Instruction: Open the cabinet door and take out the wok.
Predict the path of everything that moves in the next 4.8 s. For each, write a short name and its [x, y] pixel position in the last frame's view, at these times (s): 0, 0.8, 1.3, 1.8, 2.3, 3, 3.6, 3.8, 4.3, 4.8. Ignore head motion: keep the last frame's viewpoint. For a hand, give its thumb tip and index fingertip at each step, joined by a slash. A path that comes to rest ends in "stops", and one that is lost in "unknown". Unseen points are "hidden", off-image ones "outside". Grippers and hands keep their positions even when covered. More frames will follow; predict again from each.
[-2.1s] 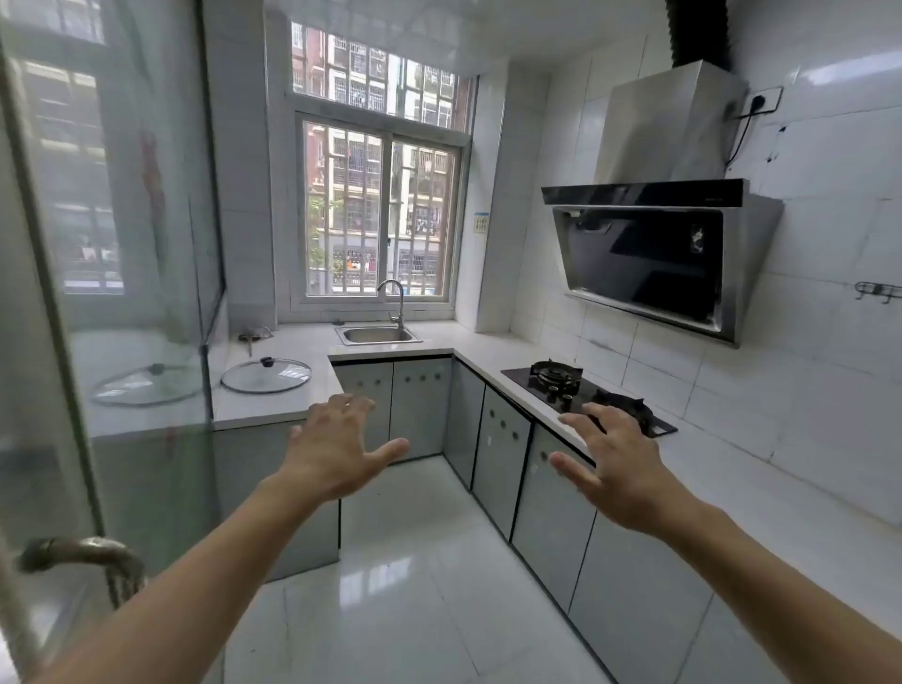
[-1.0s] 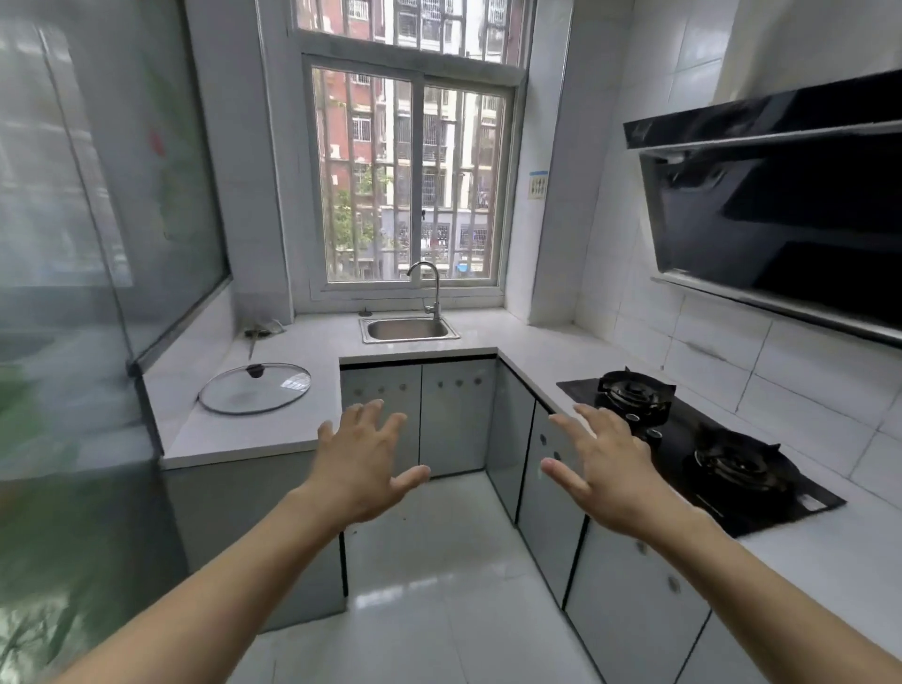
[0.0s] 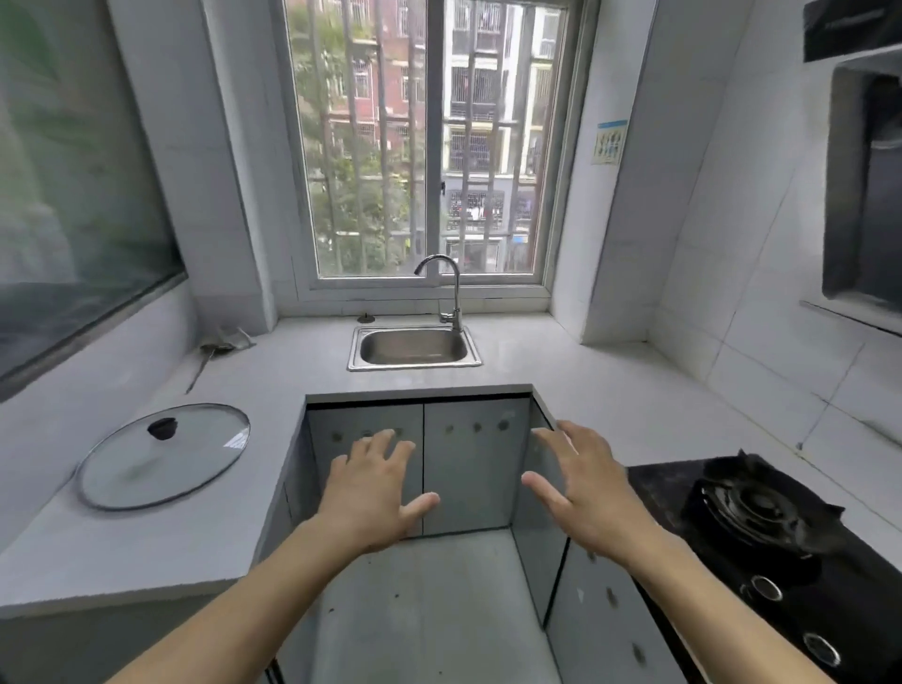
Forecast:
grey cabinet door: [300, 477] [300, 477] [300, 477] [300, 477] [300, 477] [300, 477] [307, 466] [313, 452] [328, 454] [331, 462]
left hand: [437, 492]/[410, 438] [399, 362]/[378, 344] [343, 363]/[316, 349] [328, 378]/[296, 375] [301, 419]/[275, 422] [308, 462]/[279, 455] [307, 466]/[284, 459] [309, 465]/[284, 459] [312, 469]/[283, 458] [313, 472]/[283, 460]
right hand: [527, 469]/[537, 425] [438, 344]/[440, 326] [374, 342]/[367, 329] [347, 354]/[335, 347] [311, 395]/[311, 409] [300, 429]/[297, 458] [305, 432]/[298, 459] [310, 444]/[314, 442] [337, 445]/[332, 430] [357, 435]/[347, 437]

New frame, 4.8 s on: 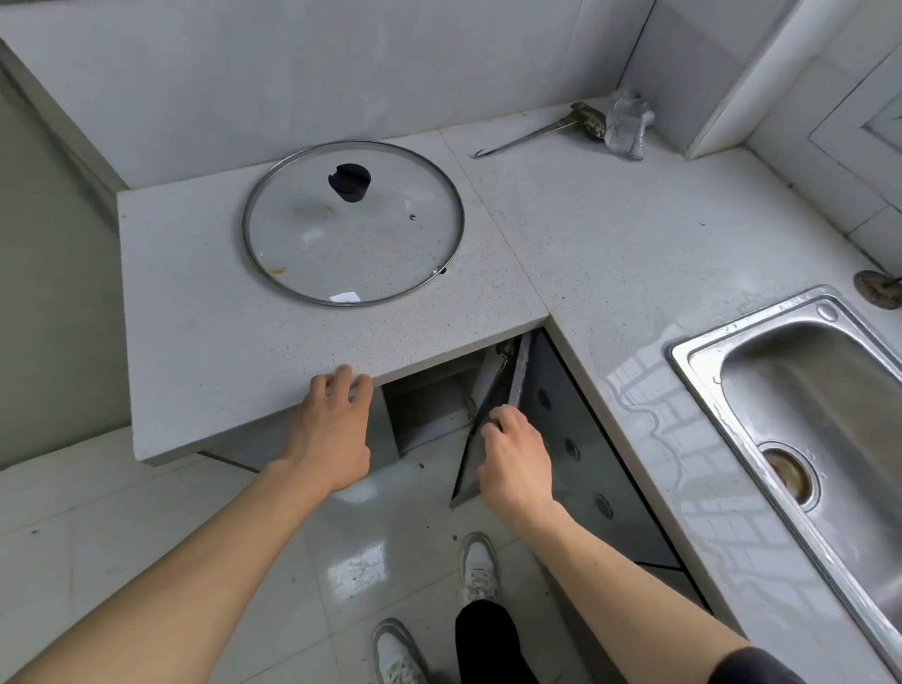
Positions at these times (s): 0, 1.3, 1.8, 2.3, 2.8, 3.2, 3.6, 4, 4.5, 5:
grey cabinet door: [490, 416] [543, 420] stops
grey cabinet door: [275, 443] [275, 443] [275, 443] [307, 431] [299, 458] [282, 484] [247, 543] [236, 538] [241, 531] [248, 540]
left hand: [358, 444]/[363, 380] [374, 441]/[363, 376] [378, 412]/[373, 398] [372, 405]/[353, 380] [373, 440]/[354, 461] [366, 512]/[322, 500] [231, 652]/[192, 581] [242, 641]/[178, 590] [281, 584]/[236, 564] [352, 493]/[331, 476]
right hand: [500, 468]/[490, 447] [503, 446]/[507, 408] [424, 397]/[410, 351] [428, 401]/[411, 355] [417, 416]/[407, 351] [392, 455]/[376, 398] [361, 483]/[351, 430] [343, 488]/[328, 430] [382, 462]/[372, 405] [411, 453]/[402, 411]

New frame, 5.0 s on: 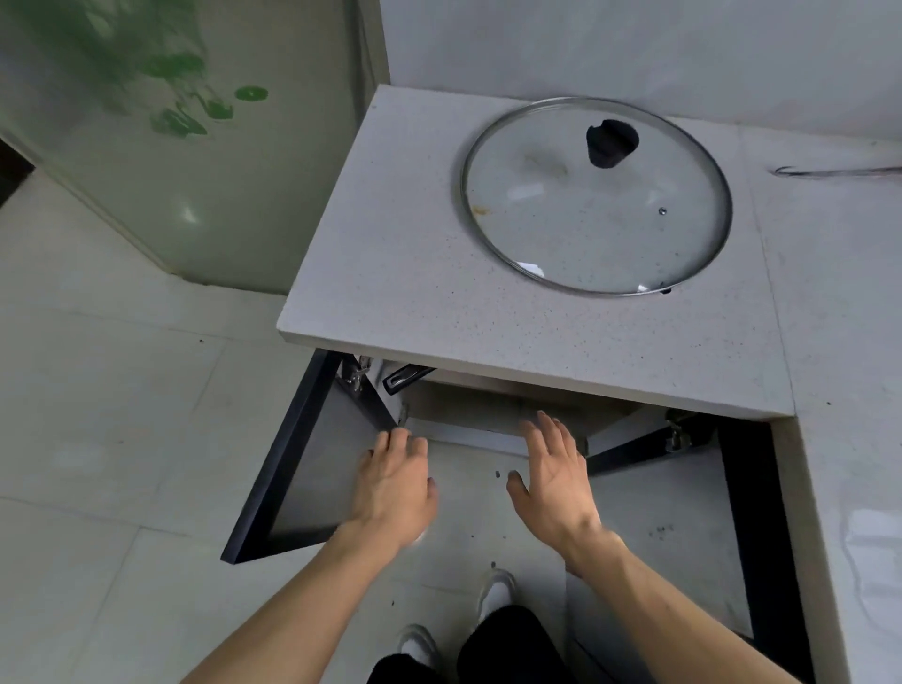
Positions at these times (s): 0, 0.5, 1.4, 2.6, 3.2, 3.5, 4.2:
black wok with long handle: [409, 377] [409, 377] [516, 386] [524, 400] [530, 440] [531, 502] outside
left hand: [435, 475]/[423, 443] [465, 398]/[459, 373] [433, 396]/[452, 376] [449, 414]/[454, 403] [427, 480]/[439, 461] [405, 540]/[418, 515] outside
right hand: [514, 471]/[527, 421] [496, 415]/[506, 382] [524, 397]/[520, 389] [547, 429]/[564, 427] [555, 509]/[577, 497] [562, 571]/[590, 555] outside

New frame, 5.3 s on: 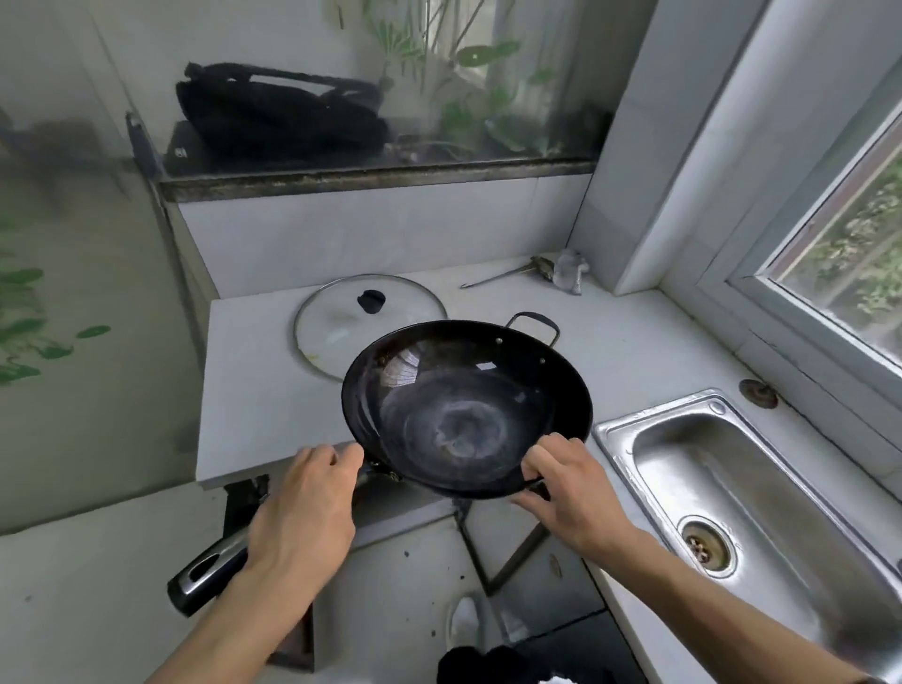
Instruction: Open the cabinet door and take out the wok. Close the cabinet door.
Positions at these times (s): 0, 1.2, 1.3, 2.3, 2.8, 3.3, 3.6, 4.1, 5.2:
black wok with long handle: [467, 409] [534, 311] [534, 311] [524, 315] stops
grey cabinet door: [505, 536] [505, 536] [505, 536] [505, 536] [505, 536] [505, 536] [505, 536] [498, 505] [450, 484]
left hand: [342, 495]/[356, 473] [462, 328]/[472, 317] [460, 331]/[471, 319] [452, 392]/[460, 375] [482, 471]/[489, 458] [491, 487]/[503, 468] [467, 457]/[475, 417] [440, 452]/[457, 404] [330, 461]/[342, 435]
right hand: [508, 497]/[534, 478] [553, 366]/[573, 351] [552, 367]/[572, 353] [517, 439]/[528, 418] [502, 513]/[529, 475] [499, 516]/[532, 479] [495, 512]/[526, 481] [522, 508]/[526, 495] [461, 456]/[423, 466]

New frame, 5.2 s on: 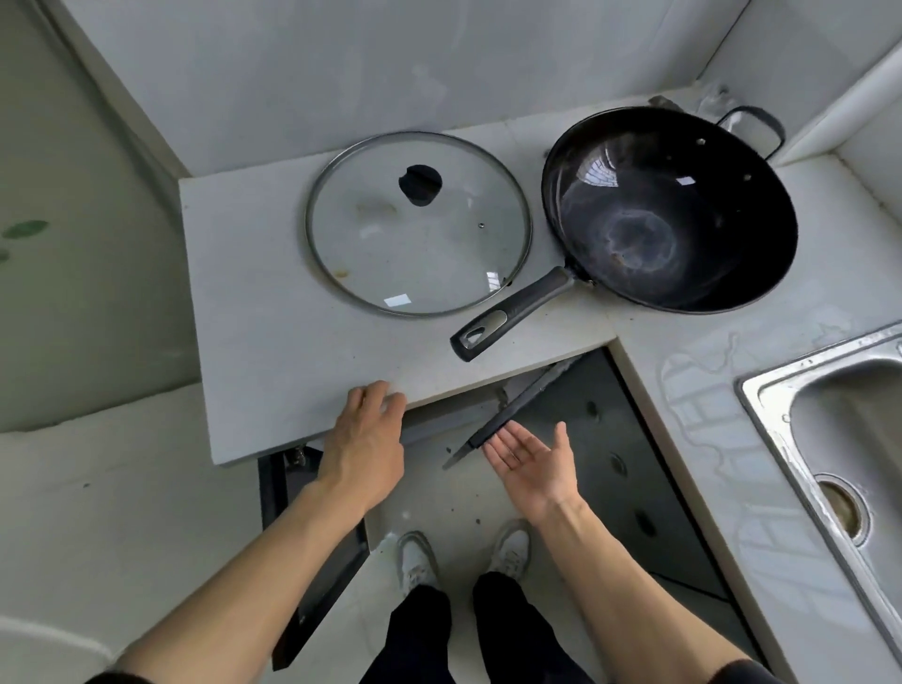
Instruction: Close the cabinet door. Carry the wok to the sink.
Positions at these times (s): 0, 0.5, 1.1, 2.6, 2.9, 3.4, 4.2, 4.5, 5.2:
grey cabinet door: [510, 412] [487, 401] [487, 403] [501, 400] stops
grey cabinet door: [313, 557] [313, 557] [313, 557] [322, 494] [342, 495] [369, 455] [359, 441] [372, 435] [372, 435]
left hand: [386, 440]/[397, 401] [375, 441]/[395, 401] [382, 446]/[399, 394] [305, 603]/[273, 552] [340, 592]/[352, 563] [388, 520]/[372, 475] [400, 451]/[379, 408] [392, 445]/[380, 412] [455, 392]/[466, 380]
right hand: [555, 422]/[501, 428] [533, 400]/[475, 396] [528, 381]/[478, 387] [454, 440]/[442, 388] [460, 438]/[442, 389] [470, 435]/[443, 381] [470, 443]/[443, 380] [471, 441]/[443, 380] [563, 477]/[565, 406]

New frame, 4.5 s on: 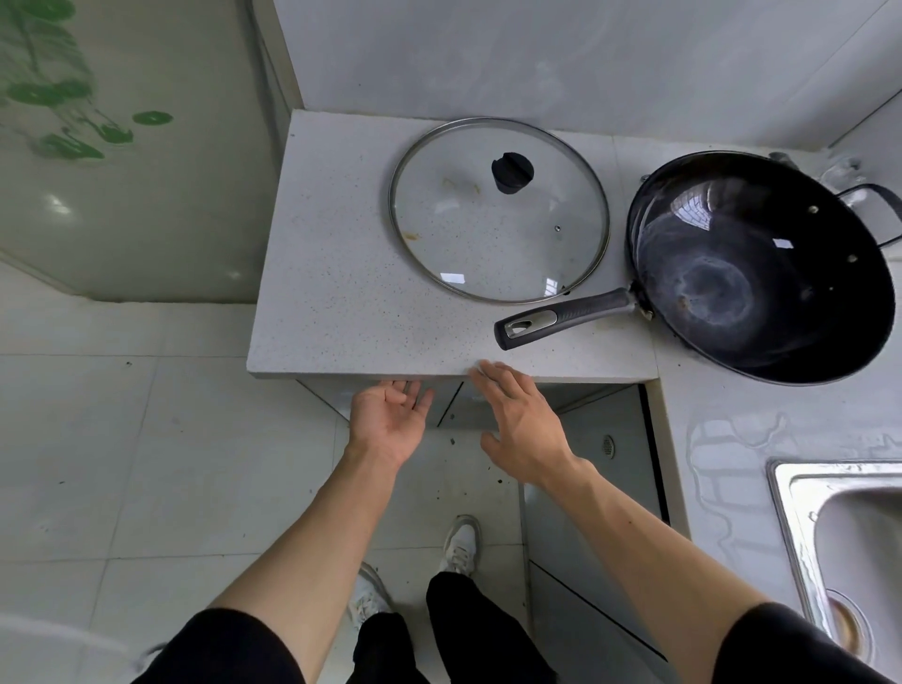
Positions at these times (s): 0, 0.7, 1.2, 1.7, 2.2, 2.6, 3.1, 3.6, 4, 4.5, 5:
black wok with long handle: [761, 268] [761, 268] [761, 268] [753, 276] [716, 288] [705, 304] [707, 307] [748, 350] [762, 466] [860, 671] outside
left hand: [409, 407]/[406, 374] [488, 369]/[501, 362] [647, 301]/[661, 291] [674, 288]/[665, 253] [635, 308]/[635, 283] [618, 283]/[625, 263] [601, 278]/[606, 262] [607, 228]/[630, 227] [628, 276]/[679, 278] [795, 426]/[847, 456] [848, 487]/outside
right hand: [483, 429]/[476, 362] [565, 487]/[588, 420] [748, 370]/[780, 317] [870, 250]/outside [854, 242]/[890, 196] [861, 259]/[901, 205] [900, 275]/outside outside outside outside outside

